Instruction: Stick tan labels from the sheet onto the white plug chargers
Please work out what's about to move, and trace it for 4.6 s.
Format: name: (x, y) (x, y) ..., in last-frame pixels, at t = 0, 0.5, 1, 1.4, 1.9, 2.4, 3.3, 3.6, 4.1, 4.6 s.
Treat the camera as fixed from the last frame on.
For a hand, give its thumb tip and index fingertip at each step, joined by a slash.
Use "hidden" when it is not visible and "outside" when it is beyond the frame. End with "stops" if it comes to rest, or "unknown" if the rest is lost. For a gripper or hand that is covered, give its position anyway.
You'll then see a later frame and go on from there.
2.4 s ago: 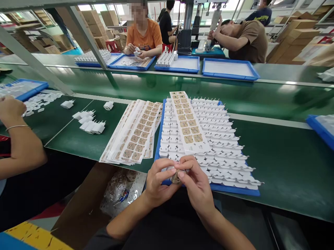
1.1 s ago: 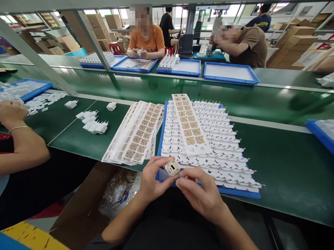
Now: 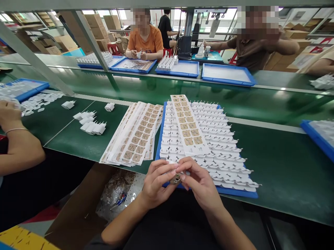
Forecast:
white plug charger: (176, 174) (168, 170) (119, 148) (100, 132) (106, 129) stops
sheet of tan labels: (188, 124) (188, 124) (188, 124) (188, 124) (188, 124) (188, 124) (182, 128) (182, 128) (181, 126) (182, 124)
tan label: hidden hidden hidden hidden hidden hidden (195, 152) (197, 152) (220, 161) (199, 178)
left hand: (177, 177)/(178, 174) (170, 174)/(167, 161) (123, 149)/(115, 142) (107, 132)/(99, 130) (114, 130)/(108, 125) (173, 143)/(170, 150) (195, 148)/(192, 151) (197, 145)/(189, 154) (188, 149)/(179, 148) (167, 168)/(168, 166)
right hand: (181, 174)/(177, 173) (187, 187)/(182, 191) (182, 180)/(174, 174) (182, 181)/(175, 174) (193, 173)/(186, 168) (194, 152)/(190, 150) (203, 150)/(199, 142) (205, 149)/(201, 148) (220, 165)/(219, 164) (209, 177)/(206, 177)

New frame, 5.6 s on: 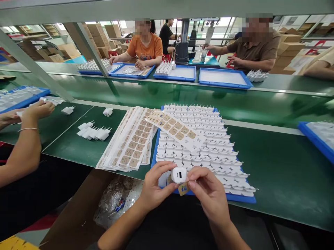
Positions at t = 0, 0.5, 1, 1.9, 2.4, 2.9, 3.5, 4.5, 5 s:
white plug charger: (179, 174) (177, 173) (177, 173) (175, 174) (173, 176) (176, 175) (176, 178) (164, 174) (127, 161)
tan label: (183, 188) (181, 178) (180, 178) (177, 178) (175, 180) (181, 179) (180, 183) (174, 194) (169, 177)
left hand: (176, 183)/(175, 166) (176, 180)/(174, 168) (177, 181)/(175, 169) (176, 180)/(174, 171) (176, 182)/(170, 177) (177, 182)/(176, 180) (179, 183)/(176, 185) (166, 182)/(158, 169) (132, 162)/(128, 153)
right hand: (191, 179)/(191, 181) (188, 171)/(188, 172) (187, 171)/(188, 173) (182, 172)/(184, 172) (181, 175)/(175, 167) (176, 178)/(178, 172) (180, 177)/(179, 176) (183, 192)/(179, 196) (174, 168)/(167, 160)

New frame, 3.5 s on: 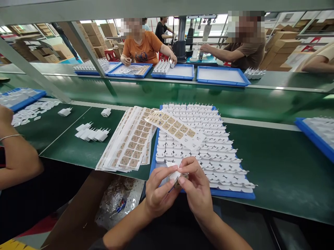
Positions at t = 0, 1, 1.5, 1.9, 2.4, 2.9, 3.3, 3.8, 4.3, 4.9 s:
white plug charger: (176, 177) (166, 173) (131, 161) (103, 145) (87, 152) (84, 154) stops
tan label: (181, 182) (174, 193) (169, 176) (166, 172) (170, 178) hidden hidden hidden hidden hidden
white plug charger: hidden hidden hidden hidden hidden (176, 167) (179, 166) (162, 169) (162, 156) (189, 137)
left hand: (179, 182)/(177, 184) (166, 181)/(159, 169) (131, 163)/(128, 154) (105, 147)/(99, 144) (90, 156)/(84, 152) (107, 153)/(101, 148) (167, 177)/(163, 155) (169, 171)/(168, 159) (170, 159)/(169, 152) (192, 146)/(194, 140)
right hand: (180, 176)/(179, 175) (183, 191)/(180, 195) (174, 167)/(167, 159) (170, 166)/(164, 160) (178, 166)/(172, 160) (178, 166)/(177, 164) (190, 161)/(187, 158) (194, 146)/(191, 138) (198, 131)/(193, 127) (206, 140)/(198, 138)

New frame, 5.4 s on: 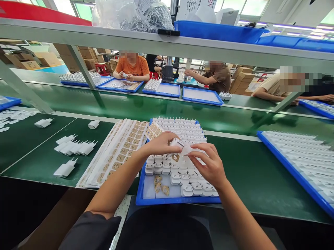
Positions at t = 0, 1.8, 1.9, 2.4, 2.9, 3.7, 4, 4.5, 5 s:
sheet of tan labels: (166, 141) (172, 146) stops
white plug charger: (177, 144) (170, 181) (168, 178) (168, 178) (169, 178) (168, 178) (168, 176) (166, 180) (165, 179)
tan label: hidden hidden (178, 192) (171, 180) (171, 179) (170, 179) (169, 178) (167, 181) (169, 184)
left hand: (181, 151)/(181, 148) (172, 191)/(172, 171) (171, 186)/(169, 170) (170, 182)/(171, 170) (171, 182)/(171, 169) (169, 181)/(170, 169) (169, 179)/(170, 168) (171, 183)/(164, 174) (168, 180)/(165, 179)
right hand: (192, 155)/(189, 156) (182, 188)/(180, 191) (182, 185)/(181, 188) (177, 175)/(176, 176) (177, 173)/(176, 175) (174, 173)/(174, 174) (173, 171)/(173, 173) (172, 175)/(167, 173) (169, 178)/(169, 178)

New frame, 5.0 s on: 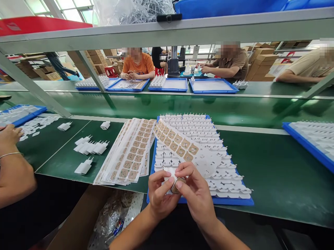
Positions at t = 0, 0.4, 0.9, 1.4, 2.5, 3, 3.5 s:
white plug charger: (173, 181) (173, 180) (176, 181) (175, 186) (176, 184) (136, 170) (99, 167)
tan label: (178, 186) (178, 188) (179, 185) (179, 193) (175, 188) (175, 188) (162, 187)
left hand: (178, 182)/(174, 181) (177, 182)/(173, 183) (179, 185)/(174, 180) (179, 187)/(176, 185) (178, 187)/(174, 177) (138, 170)/(134, 160) (101, 170)/(94, 165)
right hand: (178, 180)/(178, 180) (180, 180)/(178, 181) (174, 190)/(176, 179) (179, 182)/(178, 184) (185, 190)/(179, 190) (179, 182)/(175, 185) (173, 188)/(167, 187)

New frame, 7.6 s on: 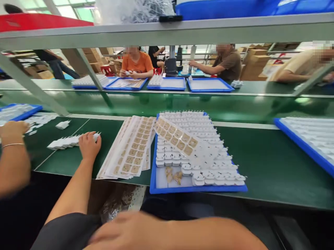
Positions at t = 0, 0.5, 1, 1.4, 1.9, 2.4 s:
sheet of tan labels: (181, 139) (181, 139) (180, 138) (181, 137) (175, 130) (176, 148)

